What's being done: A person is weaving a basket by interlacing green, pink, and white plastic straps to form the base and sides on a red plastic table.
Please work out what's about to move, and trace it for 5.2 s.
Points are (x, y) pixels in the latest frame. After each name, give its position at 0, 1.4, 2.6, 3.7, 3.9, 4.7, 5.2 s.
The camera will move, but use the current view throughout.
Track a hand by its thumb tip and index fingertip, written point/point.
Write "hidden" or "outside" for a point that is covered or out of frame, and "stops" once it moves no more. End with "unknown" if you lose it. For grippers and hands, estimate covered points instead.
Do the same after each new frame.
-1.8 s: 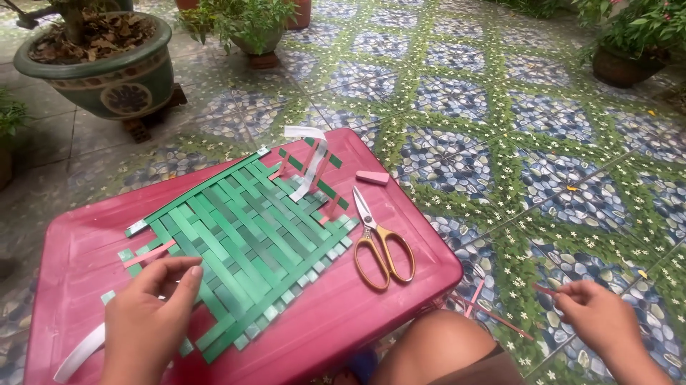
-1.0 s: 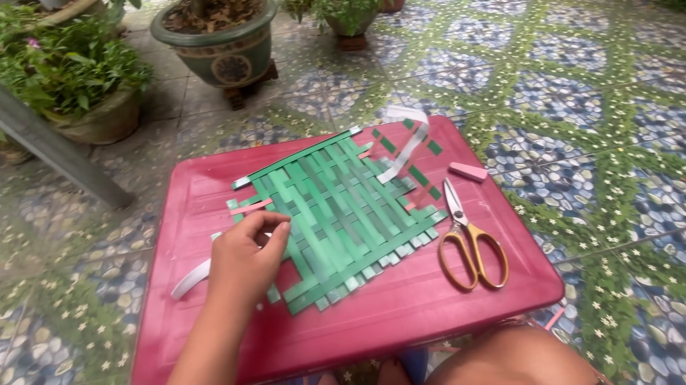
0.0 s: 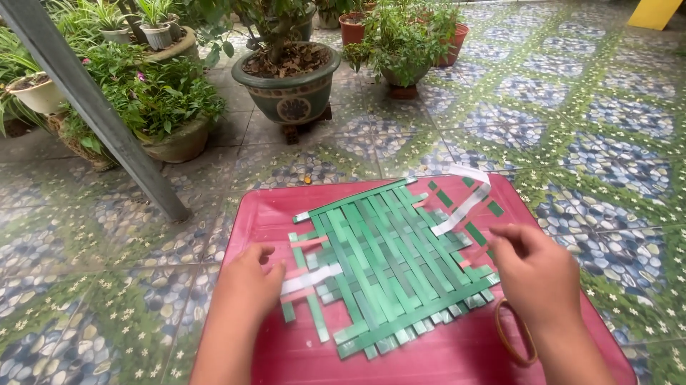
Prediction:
green woven strap basket with white handles: (392, 265) (391, 271) (350, 294) (347, 308) stops
left hand: (280, 265)/(273, 254) (275, 263)/(268, 265) (251, 225)/(266, 241) (334, 264)/(338, 266) (336, 266)/(338, 269) (340, 267)/(337, 273) (339, 267)/(332, 276)
right hand: (498, 244)/(488, 234) (489, 249)/(490, 237) (453, 252)/(465, 224) (381, 261)/(374, 244) (377, 261)/(373, 244) (371, 263)/(368, 251) (368, 264)/(365, 254)

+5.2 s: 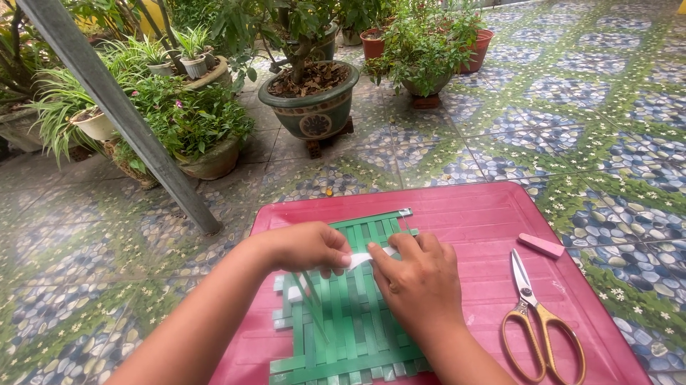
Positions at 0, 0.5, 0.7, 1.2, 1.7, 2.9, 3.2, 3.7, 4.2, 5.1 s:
green woven strap basket with white handles: (357, 304) (356, 307) (343, 312) (342, 275) (343, 274) (360, 267) (346, 270) (351, 273) stops
left hand: (348, 262)/(342, 271) (336, 243)/(334, 246) (330, 236)/(329, 235) (313, 185)/(314, 198) (320, 177)/(319, 185) (337, 213)/(341, 222) (329, 210)/(336, 219) (326, 211)/(332, 221) (328, 211)/(335, 220) (324, 217)/(331, 227)
right hand: (375, 259)/(373, 249) (465, 229)/(460, 204) (471, 227)/(468, 201) (506, 213)/(503, 194) (511, 214)/(506, 196) (490, 221)/(485, 205) (488, 223)/(484, 208) (486, 223)/(482, 208) (486, 224)/(481, 209) (506, 261)/(526, 266)

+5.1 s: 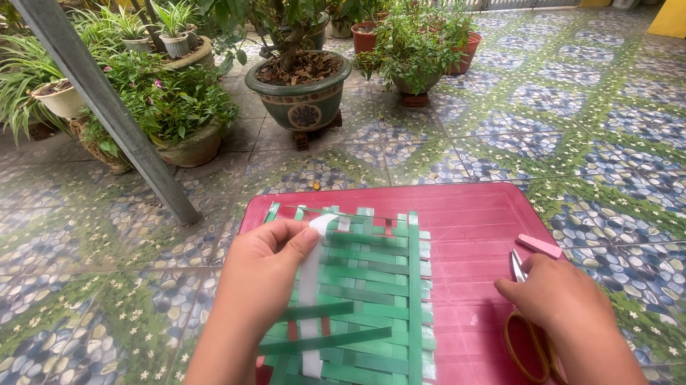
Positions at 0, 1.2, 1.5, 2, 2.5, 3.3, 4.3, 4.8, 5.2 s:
green woven strap basket with white handles: (343, 304) (339, 309) (342, 310) (345, 311) (354, 317) (363, 320) (362, 312) (353, 305) (348, 282)
yellow-handled scissors: (527, 319) (536, 299) (536, 277) (470, 266) (349, 286) (353, 296) (348, 291) (340, 280) (333, 256)
left hand: (312, 233)/(320, 245) (313, 234)/(324, 242) (315, 234)/(323, 244) (320, 237)/(327, 244) (336, 244)/(342, 252) (346, 251)/(350, 258) (336, 240)/(341, 250) (321, 215)/(327, 224) (314, 183)/(316, 197)
right hand: (503, 282)/(522, 287) (523, 241)/(515, 250) (558, 236)/(555, 246) (557, 249)/(537, 247) (399, 290)/(388, 285) (390, 305)/(392, 295) (471, 253)/(463, 241) (477, 252)/(467, 239) (478, 251)/(471, 238)

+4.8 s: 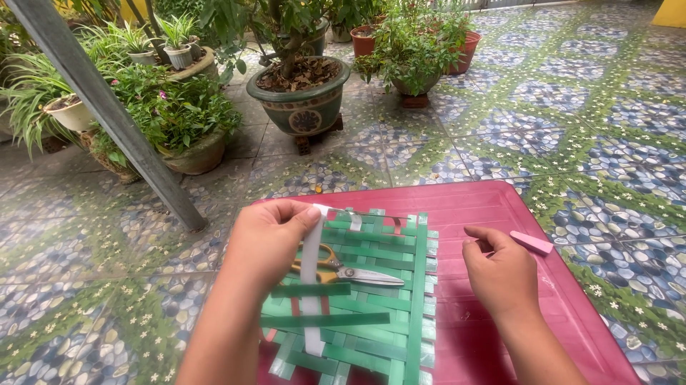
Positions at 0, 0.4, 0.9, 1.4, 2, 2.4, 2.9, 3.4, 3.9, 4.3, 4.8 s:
green woven strap basket with white handles: (348, 297) (343, 274) (336, 263) (338, 260) (342, 265) (343, 279) (344, 296) (334, 232) (324, 182) (352, 274) (358, 290)
yellow-handled scissors: (336, 273) (328, 249) (327, 237) (330, 233) (335, 240) (336, 255) (335, 274) (332, 205) (317, 132) (345, 242) (350, 266)
left hand: (317, 211)/(323, 221) (308, 181)/(311, 194) (303, 161)/(306, 172) (306, 155)/(308, 167) (312, 160)/(313, 172) (313, 190)/(316, 202) (318, 216)/(320, 220) (299, 99)/(304, 112) outside (313, 147)/(316, 158) (324, 197)/(327, 205)
right hand: (472, 245)/(463, 233) (473, 244)/(467, 232) (475, 243)/(467, 231) (474, 243)/(468, 230) (476, 244)/(467, 231) (477, 245)/(469, 231) (469, 248)/(468, 234) (473, 246)/(467, 236) (473, 248)/(466, 237) (474, 258)/(476, 257) (478, 253)/(469, 240)

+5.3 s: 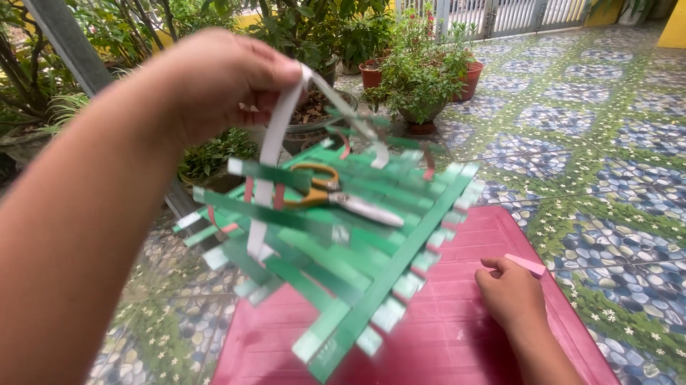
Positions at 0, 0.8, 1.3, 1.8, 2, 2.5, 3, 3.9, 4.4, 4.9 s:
green woven strap basket with white handles: (332, 233) (365, 304) (355, 274) (356, 295) (361, 313) (364, 322) (355, 312) (364, 308) (359, 303) (355, 290)
yellow-handled scissors: (327, 197) (356, 277) (347, 240) (349, 266) (351, 290) (355, 299) (362, 296) (436, 265) (480, 251) (480, 260)
left hand: (299, 78)/(305, 90) (341, 209)/(343, 215) (328, 157)/(332, 165) (327, 195)/(331, 201) (335, 229)/(337, 239) (341, 262)/(349, 267) (325, 276)/(328, 297) (357, 345)/(346, 267) (360, 330)/(321, 282) (341, 360)/(327, 287)
right hand: (485, 274)/(482, 264) (476, 267)/(478, 263) (480, 270)/(478, 263) (481, 271)/(480, 262) (485, 271)/(482, 260) (399, 297)/(398, 286) (394, 321)/(395, 314) (484, 296)/(484, 302) (497, 278)/(501, 283) (489, 289)/(505, 294)

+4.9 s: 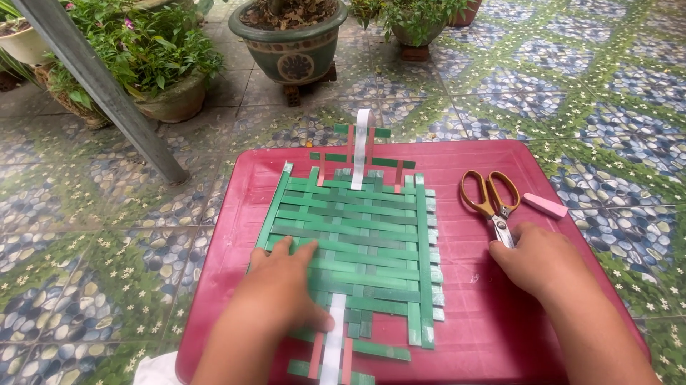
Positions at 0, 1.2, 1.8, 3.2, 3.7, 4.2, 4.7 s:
left hand: (331, 327)/(311, 240) (355, 312)/(308, 234) (383, 318)/(331, 236) (377, 318)/(333, 236) stops
right hand: (499, 246)/(511, 251) (408, 323)/(412, 297) (405, 323)/(410, 299) (420, 328)/(415, 280) (414, 330)/(413, 251) (430, 294)/(422, 250) (427, 302)/(417, 249)

